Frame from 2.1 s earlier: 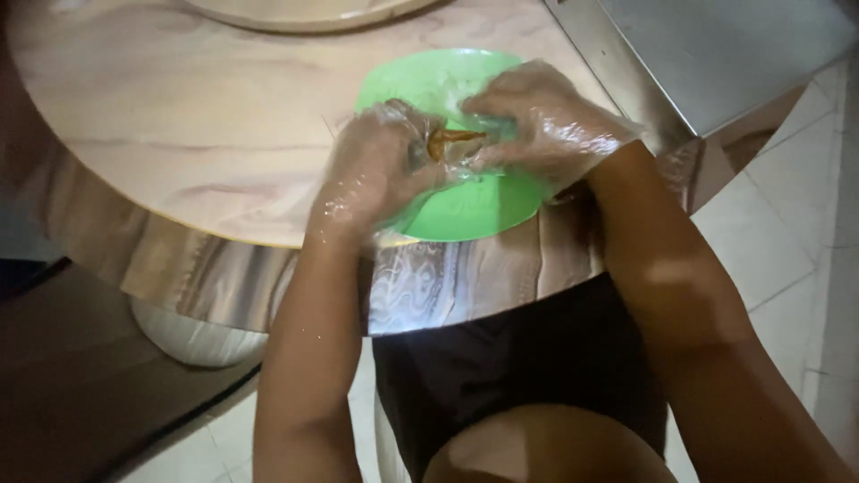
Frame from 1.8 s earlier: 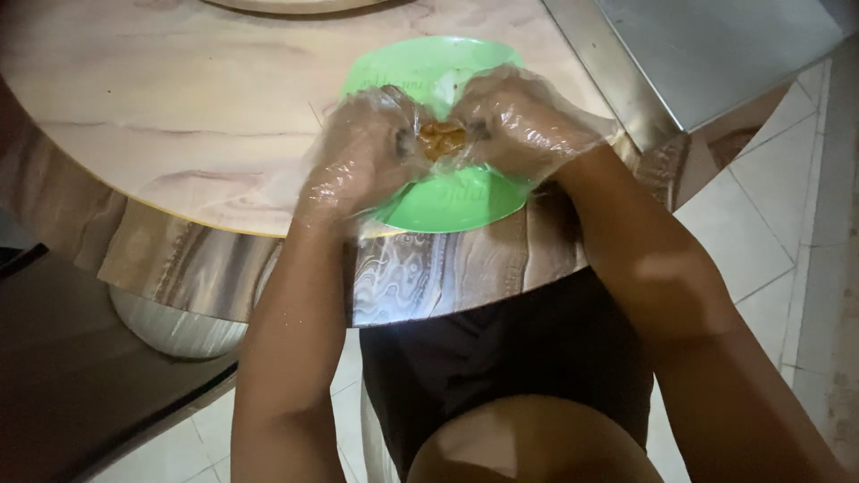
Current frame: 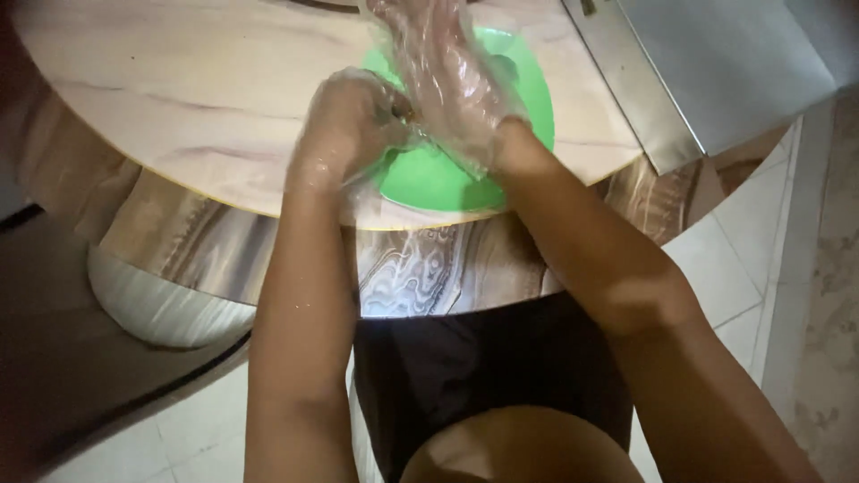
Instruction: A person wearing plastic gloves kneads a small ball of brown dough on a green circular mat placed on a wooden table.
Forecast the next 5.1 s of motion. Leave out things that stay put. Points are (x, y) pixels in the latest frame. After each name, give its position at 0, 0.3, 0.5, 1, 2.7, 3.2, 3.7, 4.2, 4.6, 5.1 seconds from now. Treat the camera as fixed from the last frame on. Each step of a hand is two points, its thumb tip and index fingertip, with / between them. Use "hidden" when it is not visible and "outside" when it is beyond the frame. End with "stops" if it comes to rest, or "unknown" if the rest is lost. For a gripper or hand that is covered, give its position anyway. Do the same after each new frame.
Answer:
brown dough: (411, 118) (426, 109) (435, 109) (448, 108) (411, 113) (438, 109) (460, 100) (450, 98) (449, 99) (451, 91)
green round plate-like mat: (459, 118) (459, 118) (459, 118) (459, 118) (451, 99) (455, 99) (466, 96) (496, 84) stops
left hand: (404, 125)/(405, 119) (383, 103)/(398, 90) (389, 105)/(400, 87) (400, 109)/(406, 75) (355, 76)/(376, 50) (355, 75)/(376, 53) (372, 83)/(381, 59) (454, 108)/(415, 109) (441, 126)/(437, 92) (406, 103)/(431, 99)
right hand: (440, 12)/outside (421, 82)/(404, 13) (463, 10)/outside outside (412, 64)/(397, 21) outside outside (454, 102)/(456, 75) (458, 121)/(464, 97) (466, 104)/(481, 94)

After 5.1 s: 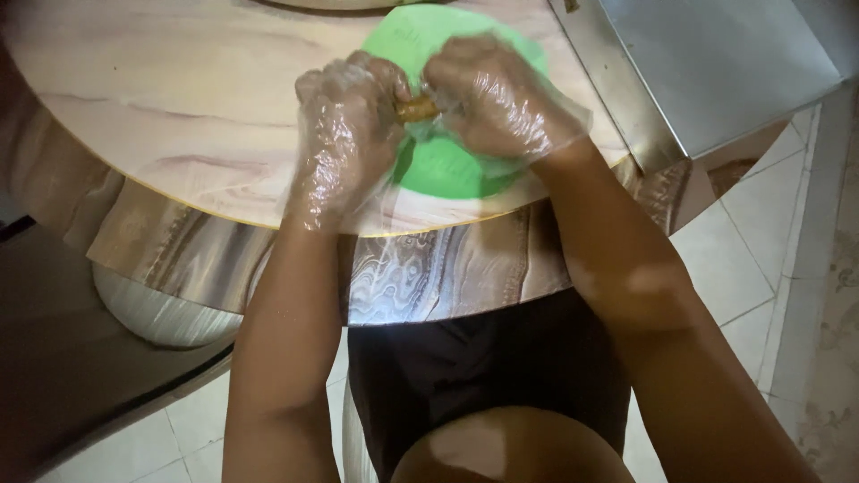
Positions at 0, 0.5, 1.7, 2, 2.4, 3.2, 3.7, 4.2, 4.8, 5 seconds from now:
brown dough: (417, 107) (428, 129) (448, 109) (466, 123) (437, 136) (429, 141) (453, 134) (458, 126) (444, 110) (445, 114)
green round plate-like mat: (454, 102) (458, 101) (460, 121) (464, 126) (462, 126) (464, 127) (463, 129) (459, 126) (450, 126) (450, 126)
left hand: (375, 120)/(399, 116) (378, 109)/(375, 51) (374, 71)/(396, 55) (355, 108)/(382, 76) (356, 112)/(379, 79) (367, 99)/(380, 70) (353, 101)/(379, 70) (330, 100)/(363, 68) (462, 131)/(412, 131) (452, 146)/(419, 119)
right hand: (437, 118)/(451, 108) (462, 124)/(445, 114) (439, 123)/(467, 95) (532, 17)/(507, 40) (424, 72)/(414, 30) (483, 24)/(407, 4) (527, 20)/(461, 13) (608, 27)/outside (457, 125)/(452, 94) (477, 130)/(454, 107)

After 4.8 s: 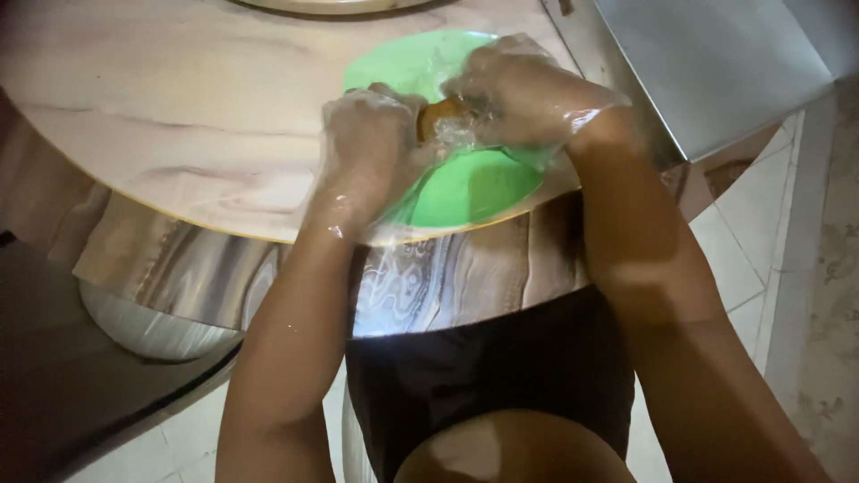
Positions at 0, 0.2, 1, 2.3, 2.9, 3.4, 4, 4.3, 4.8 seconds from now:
brown dough: (442, 118) (442, 121) (446, 133) (467, 140) (437, 142) (425, 155) (464, 128) (469, 126) (463, 131)
left hand: (459, 137)/(408, 137) (448, 151)/(414, 125) (425, 143)/(425, 105) (449, 145)/(441, 162) (438, 153)/(424, 126) (414, 151)/(405, 154) (432, 145)/(416, 165) (430, 146)/(414, 165) (452, 148)/(430, 155)
right hand: (454, 131)/(448, 99) (474, 136)/(450, 112) (465, 141)/(453, 116) (504, 119)/(478, 126) (462, 128)/(468, 104) (441, 134)/(433, 147) (488, 130)/(479, 110) (485, 136)/(490, 112) (482, 135)/(512, 120)

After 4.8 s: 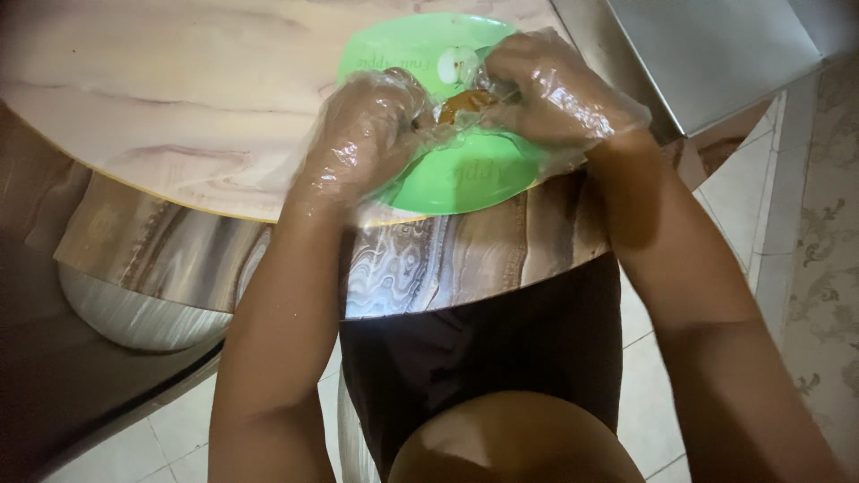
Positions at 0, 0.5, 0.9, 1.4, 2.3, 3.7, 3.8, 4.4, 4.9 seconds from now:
brown dough: (463, 107) (463, 111) (489, 104) (473, 113) (444, 128) (422, 126) (414, 130) (432, 126) (433, 113)
green round plate-like mat: (440, 114) (440, 114) (440, 114) (440, 114) (440, 114) (440, 113) (443, 110) (447, 112) (459, 114)
left hand: (450, 128)/(428, 134) (453, 136)/(434, 134) (455, 142)/(462, 143) (452, 147)/(437, 168) (428, 132)/(403, 127) (367, 94)/(364, 102) (374, 97)/(369, 100) (378, 104)/(372, 102) (430, 138)/(411, 125)
right hand: (478, 116)/(510, 100) (506, 107)/(506, 97) (500, 120)/(529, 97) (465, 88)/(460, 107) (462, 93)/(468, 98) (475, 97)/(487, 102) (493, 137)/(460, 90) (452, 106)/(437, 81) (458, 133)/(439, 92)

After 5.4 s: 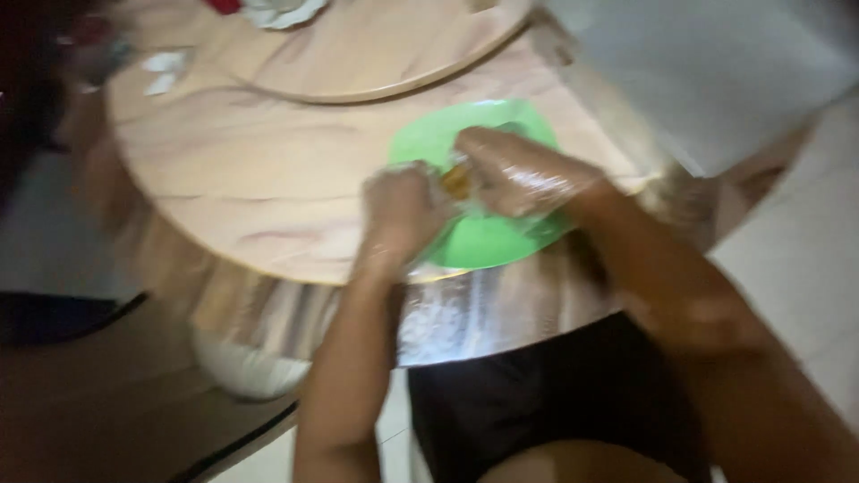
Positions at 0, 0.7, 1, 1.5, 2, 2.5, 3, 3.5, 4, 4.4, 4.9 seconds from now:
brown dough: (456, 181) (447, 155) (465, 157) (454, 143) (455, 142) (456, 141) (475, 167) (452, 131) (494, 177) (485, 124) (483, 148)
left hand: (449, 200)/(431, 188) (457, 170)/(435, 140) (458, 175)/(458, 164) (462, 154)/(455, 110) (489, 148)/(476, 127) (440, 141)/(440, 121) (458, 154)/(450, 148) (468, 142)/(437, 106) (484, 162)/(479, 155) (400, 151)/(394, 139) (469, 159)/(450, 131)
right hand: (485, 188)/(454, 152) (460, 192)/(443, 147) (461, 187)/(457, 165) (451, 178)/(439, 133) (459, 145)/(445, 131) (467, 118)/(442, 140) (465, 151)/(455, 155) (446, 142)/(423, 122) (457, 102)/(469, 136) (481, 80)/(478, 96) (463, 111)/(450, 120)

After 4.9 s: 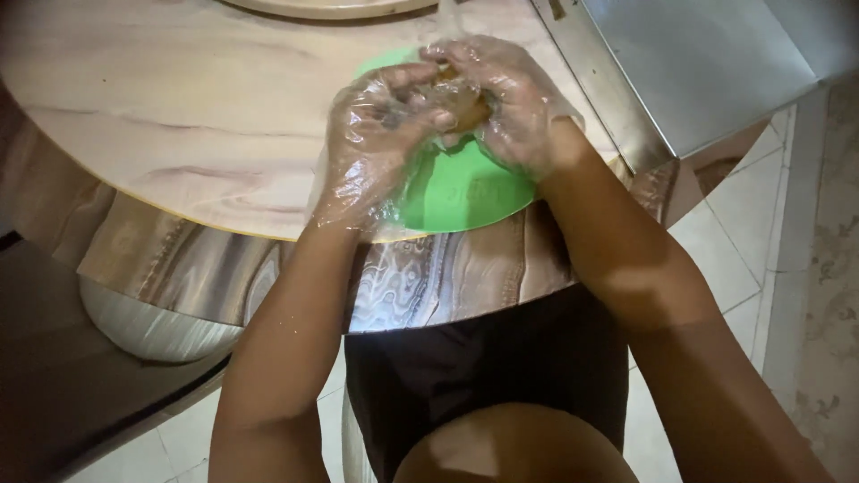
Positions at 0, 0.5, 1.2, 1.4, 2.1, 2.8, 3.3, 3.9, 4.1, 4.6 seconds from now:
brown dough: (460, 102) (455, 112) (455, 120) (455, 121) (449, 128) (449, 107) (449, 117) (431, 145) (440, 148) (437, 135)
left hand: (446, 112)/(428, 75) (382, 60)/(376, 61) (380, 105)/(379, 88) (400, 94)/(381, 77) (369, 91)/(375, 72) (338, 103)/(357, 63) (351, 104)/(353, 66) (357, 103)/(362, 69) (361, 98)/(356, 87) (455, 170)/(446, 102)
right hand: (447, 52)/(428, 62) (431, 50)/(438, 81) (411, 106)/(424, 120) (530, 15)/(509, 46) (392, 56)/(415, 67) (426, 114)/(439, 111) (432, 138)/(443, 128) (439, 140)/(445, 142) (449, 126)/(449, 114) (450, 169)/(426, 113)

